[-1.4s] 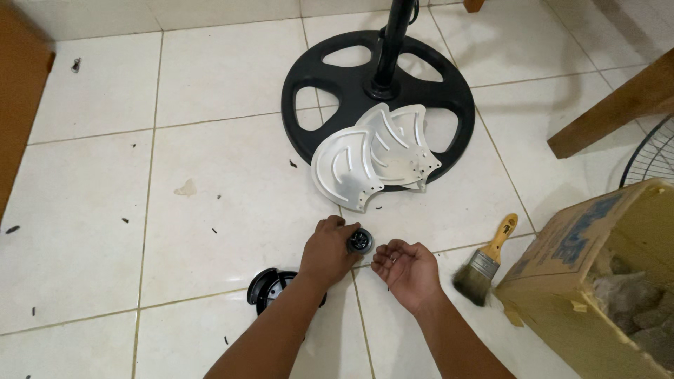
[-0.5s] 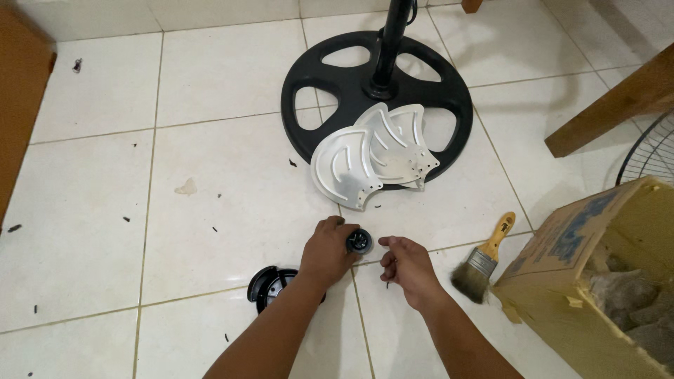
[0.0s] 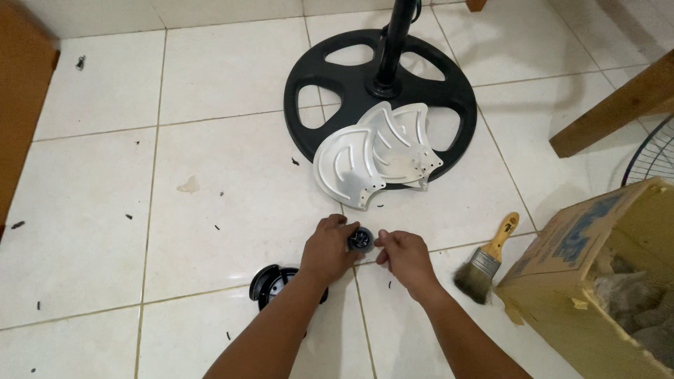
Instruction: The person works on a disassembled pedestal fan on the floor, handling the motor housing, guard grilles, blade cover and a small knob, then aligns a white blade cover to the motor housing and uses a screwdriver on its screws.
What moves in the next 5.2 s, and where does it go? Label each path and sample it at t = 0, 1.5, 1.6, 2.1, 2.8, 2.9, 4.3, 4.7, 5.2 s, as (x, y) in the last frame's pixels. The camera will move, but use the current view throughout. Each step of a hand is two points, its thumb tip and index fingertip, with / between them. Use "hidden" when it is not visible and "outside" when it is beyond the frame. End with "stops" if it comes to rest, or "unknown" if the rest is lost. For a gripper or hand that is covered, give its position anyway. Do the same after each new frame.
small round black knob: (360, 239) (362, 247) (359, 248) (363, 249) (420, 220) (425, 214) (432, 209) stops
black plastic fan hub housing: (277, 290) (277, 290) (277, 290) (277, 290) (277, 290) (277, 290) (277, 290) (277, 290) (297, 310)
stack of silver-white fan blades: (386, 151) (386, 151) (386, 151) (386, 151) (386, 151) (380, 152) (368, 161) (376, 169) (417, 168)
silver-white fan blade: hidden hidden hidden hidden hidden hidden hidden (382, 179) (419, 173)
left hand: (360, 258)/(357, 225) (362, 265)/(357, 232) (362, 266)/(356, 233) (363, 267)/(357, 235) (346, 199)/(323, 196) (343, 195)/(323, 194) (338, 202)/(332, 197) (355, 206)/(341, 196) (307, 287)/(305, 269)
right hand: (383, 232)/(378, 248) (385, 244)/(377, 224) (374, 249)/(366, 220) (395, 245)/(394, 219) (426, 228)/(424, 229) (429, 224)/(427, 225) (406, 170)/(408, 178) (392, 187)/(392, 181) (431, 184)/(430, 179)

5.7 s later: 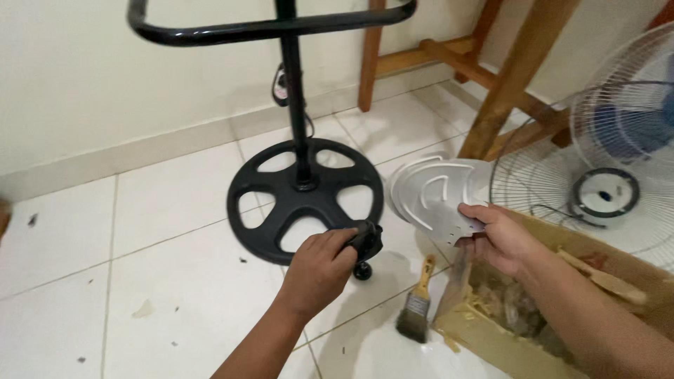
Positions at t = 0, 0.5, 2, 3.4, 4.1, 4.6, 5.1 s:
black plastic fan hub housing: (361, 241) (465, 231) (364, 325) (372, 324) stops
stack of silver-white fan blades: (435, 197) (544, 194) (432, 243) (429, 274) (444, 306) (463, 322) (463, 322)
silver-white fan blade: (443, 200) (551, 201) (435, 245) (437, 288) (432, 310) (426, 301) (505, 157)
left hand: (351, 261)/(348, 255) (451, 273)/(449, 271) (344, 314)/(329, 316) (355, 267)/(356, 263) (396, 334)/(399, 324) (383, 291)/(381, 289) (412, 170)/(405, 174)
right hand: (464, 206)/(453, 208) (585, 212)/(567, 214) (445, 257)/(448, 253) (446, 302)/(443, 299) (441, 334)/(443, 329) (428, 321)/(433, 336) (509, 196)/(537, 158)

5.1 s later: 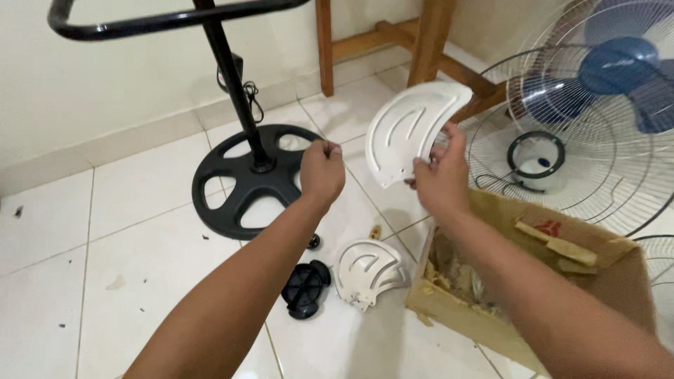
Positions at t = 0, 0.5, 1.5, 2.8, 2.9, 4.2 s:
silver-white fan blade: (413, 128) (454, 146) (468, 135) (423, 152) (409, 151) (427, 162)
left hand: (338, 146)/(335, 150) (405, 141)/(410, 142) (437, 150)/(434, 150) (385, 146)/(386, 130) (355, 151)/(346, 135) (299, 277)/(300, 275)
right hand: (418, 163)/(441, 128) (495, 158)/(501, 135) (453, 170)/(454, 157) (448, 158)/(439, 175) (429, 162)/(423, 175) (441, 176)/(445, 190)

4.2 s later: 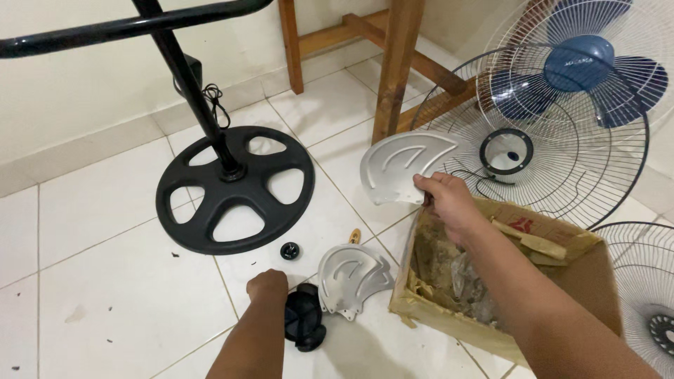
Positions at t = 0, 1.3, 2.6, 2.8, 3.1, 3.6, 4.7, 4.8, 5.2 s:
black plastic fan hub housing: (302, 317) (317, 183) (556, 246) (520, 217) (516, 209) (531, 213) (527, 218) (527, 220) (533, 216)
silver-white fan blade: (402, 165) (431, 141) (537, 119) (528, 104) (516, 112) (518, 107) (504, 109) (504, 110) (512, 107)
left hand: (278, 286)/(279, 284) (324, 184)/(311, 160) (488, 210)/(455, 196) (449, 180)/(427, 183) (446, 169)/(430, 181) (456, 169)/(440, 184) (441, 157)/(439, 176) stops
right hand: (417, 179)/(421, 193) (423, 153)/(424, 165) (520, 143)/(508, 148) (511, 136)/(502, 161) (498, 145)/(494, 164) (501, 141)/(495, 161) (485, 154)/(483, 177) (484, 153)/(481, 176) (492, 152)/(495, 178)

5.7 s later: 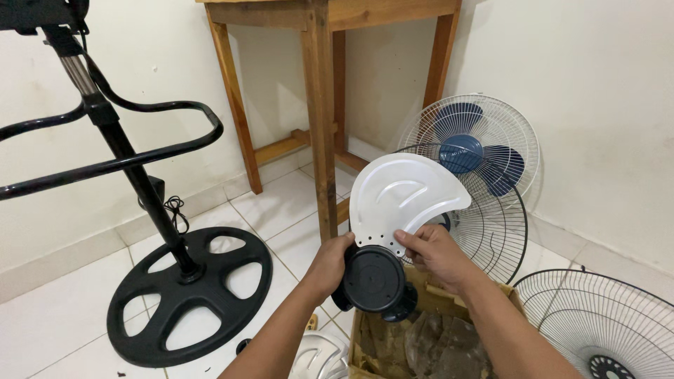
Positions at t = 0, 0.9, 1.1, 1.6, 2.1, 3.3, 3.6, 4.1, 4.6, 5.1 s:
black plastic fan hub housing: (374, 280) (374, 282) (377, 285) (381, 298) (370, 290) (372, 308) (370, 305) (364, 307) (370, 307) (372, 308)
silver-white fan blade: (404, 198) (403, 196) (400, 198) (386, 208) (359, 207) (370, 229) (367, 227) (366, 224) stops
left hand: (348, 232)/(363, 254) (364, 234)/(373, 242) (367, 236)/(374, 243) (376, 255)/(378, 259) (360, 251)/(363, 251) (367, 269)/(370, 272) (366, 267)/(367, 270) (361, 269)/(361, 273) (364, 270)/(367, 267) (366, 267)/(367, 271)
right hand: (399, 231)/(405, 250) (397, 232)/(398, 251) (396, 233)/(397, 249) (391, 241)/(395, 256) (432, 244)/(420, 234) (402, 261)/(385, 259) (383, 253)/(380, 256) (377, 261)/(369, 256) (374, 264)/(372, 256) (371, 266)/(372, 260)

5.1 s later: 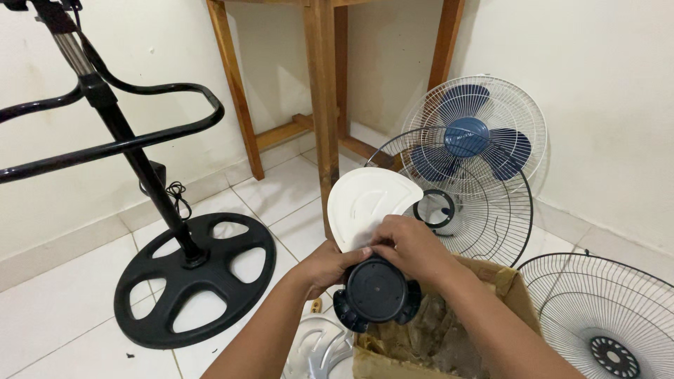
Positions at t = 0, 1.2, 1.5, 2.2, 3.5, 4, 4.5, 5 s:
black plastic fan hub housing: (376, 291) (378, 291) (378, 289) (373, 292) (357, 288) (331, 296) (334, 299) (336, 295)
silver-white fan blade: (370, 204) (377, 200) (376, 198) (377, 204) (358, 205) (337, 214) (341, 216) (365, 212)
left hand: (370, 250)/(371, 254) (377, 253)/(377, 253) (376, 251)/(369, 264) (378, 255)/(367, 256) (361, 250)/(359, 248) (338, 256)/(328, 265) (344, 259)/(330, 269) (356, 263)/(344, 256)
right hand: (375, 249)/(377, 243) (378, 251)/(383, 245) (379, 248)/(380, 241) (374, 255)/(378, 250) (357, 250)/(362, 245) (333, 259)/(337, 253) (335, 258)/(340, 258) (349, 248)/(358, 260)

